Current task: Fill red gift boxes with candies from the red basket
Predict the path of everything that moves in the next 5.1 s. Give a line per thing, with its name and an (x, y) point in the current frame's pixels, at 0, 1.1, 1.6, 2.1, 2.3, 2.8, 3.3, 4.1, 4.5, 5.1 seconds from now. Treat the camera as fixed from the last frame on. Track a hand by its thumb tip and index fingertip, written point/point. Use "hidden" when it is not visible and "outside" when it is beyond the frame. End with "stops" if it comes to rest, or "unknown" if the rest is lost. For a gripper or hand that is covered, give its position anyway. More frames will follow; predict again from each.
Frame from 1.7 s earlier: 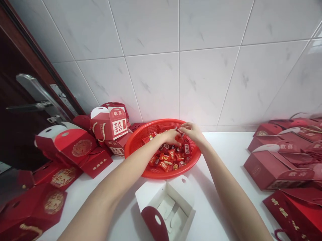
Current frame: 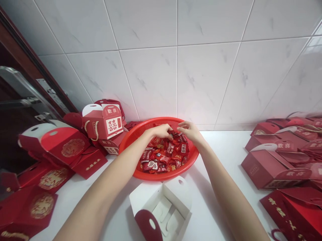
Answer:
left hand: (173, 141)/(170, 139) (176, 139)/(182, 135) (178, 145)/(180, 143) (173, 124)/(174, 124) (174, 122)/(176, 122) (181, 123)/(179, 118) (181, 122)/(179, 123) (182, 142)/(180, 142) (183, 150)/(183, 146) (182, 122)/(179, 120)
right hand: (177, 129)/(178, 126) (182, 123)/(182, 122) (181, 122)/(184, 121) (181, 120)/(182, 121) (179, 122)/(182, 122) (179, 121)/(182, 122) (175, 125)/(178, 123) (181, 122)/(184, 121) (183, 121)/(185, 120) (180, 121)/(182, 121)

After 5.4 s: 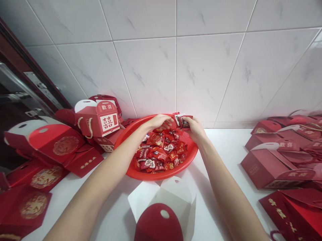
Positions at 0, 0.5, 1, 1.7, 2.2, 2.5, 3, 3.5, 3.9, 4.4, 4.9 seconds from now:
left hand: (173, 121)/(173, 124) (159, 152)/(164, 148) (167, 152)/(165, 147) (166, 130)/(171, 128) (174, 145)/(177, 143) (173, 169)/(182, 156) (171, 151)/(173, 144) (162, 177)/(160, 167) (165, 144)/(167, 143) (164, 135)/(166, 136) (164, 156)/(171, 152)

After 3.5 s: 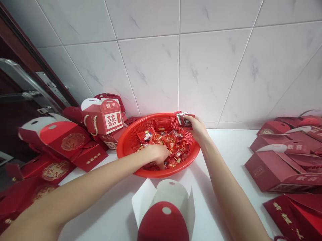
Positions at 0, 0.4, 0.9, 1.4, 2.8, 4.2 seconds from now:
left hand: (163, 175)/(162, 165) (167, 142)/(169, 142) (166, 134)/(169, 134) (166, 155)/(173, 151) (174, 143)/(177, 141) (175, 124)/(174, 115)

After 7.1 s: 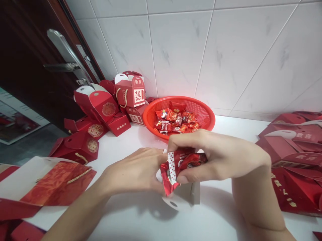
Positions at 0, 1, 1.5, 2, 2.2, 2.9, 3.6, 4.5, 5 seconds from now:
red gift box with rounded flaps and white interior: (181, 190) (178, 186) (177, 187) (181, 188) (180, 183) (178, 172) (179, 173) (184, 180) (183, 179)
handful of red wrapped candies: (180, 166) (177, 179) (174, 184) (173, 185) (170, 181) (173, 172) (179, 176) hidden hidden
left hand: (174, 192)/(170, 178) (172, 192)/(167, 175) (171, 195)/(167, 171) (175, 205)/(170, 179) (175, 203)/(170, 179) (174, 191)/(172, 169) (176, 193)/(185, 156) (189, 190)/(194, 169) (177, 184)/(169, 170)
right hand: (180, 184)/(181, 170) (168, 172)/(173, 178) (184, 185)/(185, 196) (184, 194)/(186, 198) (180, 185)/(182, 188) (180, 168)/(178, 175) (195, 168)/(187, 154) (185, 179)/(189, 155) (198, 176)/(194, 166)

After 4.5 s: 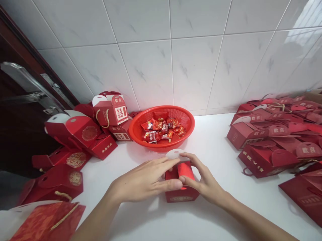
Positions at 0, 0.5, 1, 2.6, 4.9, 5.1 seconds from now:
red gift box with rounded flaps and white interior: (181, 181) (178, 179) (177, 176) outside hidden hidden
red gift box with gold round emblem: (74, 131) (74, 131) (74, 131) (74, 131) (77, 137) (56, 160)
left hand: (184, 183)/(185, 166) (174, 185)/(165, 175) (173, 183)/(169, 172) (314, 231)/(298, 201) (56, 130)/(53, 133) (36, 130)/(32, 141)
right hand: (180, 177)/(179, 156) (190, 171)/(185, 163) (178, 187)/(179, 179) (177, 169)/(177, 162) (181, 178)/(177, 183) (179, 177)/(178, 180)

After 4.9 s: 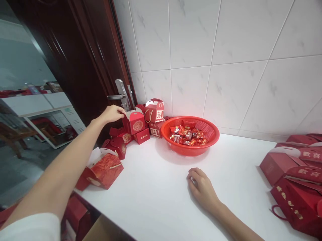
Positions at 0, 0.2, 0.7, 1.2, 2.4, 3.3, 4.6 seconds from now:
red gift box with gold round emblem: (134, 122) (126, 129) (197, 173) (192, 178) (190, 182) (186, 177) (186, 177)
left hand: (129, 115)/(127, 116) (128, 111)/(123, 116) (186, 176)/(194, 182) (182, 172)/(187, 164) (176, 178)/(177, 157) (194, 125)/(195, 127) (196, 134)/(197, 133)
right hand: (192, 180)/(188, 182) (191, 176)/(188, 179) (204, 166)/(206, 157) (207, 170)/(204, 157) (208, 168)/(202, 161) (204, 121)/(202, 121) (200, 122)/(200, 122)

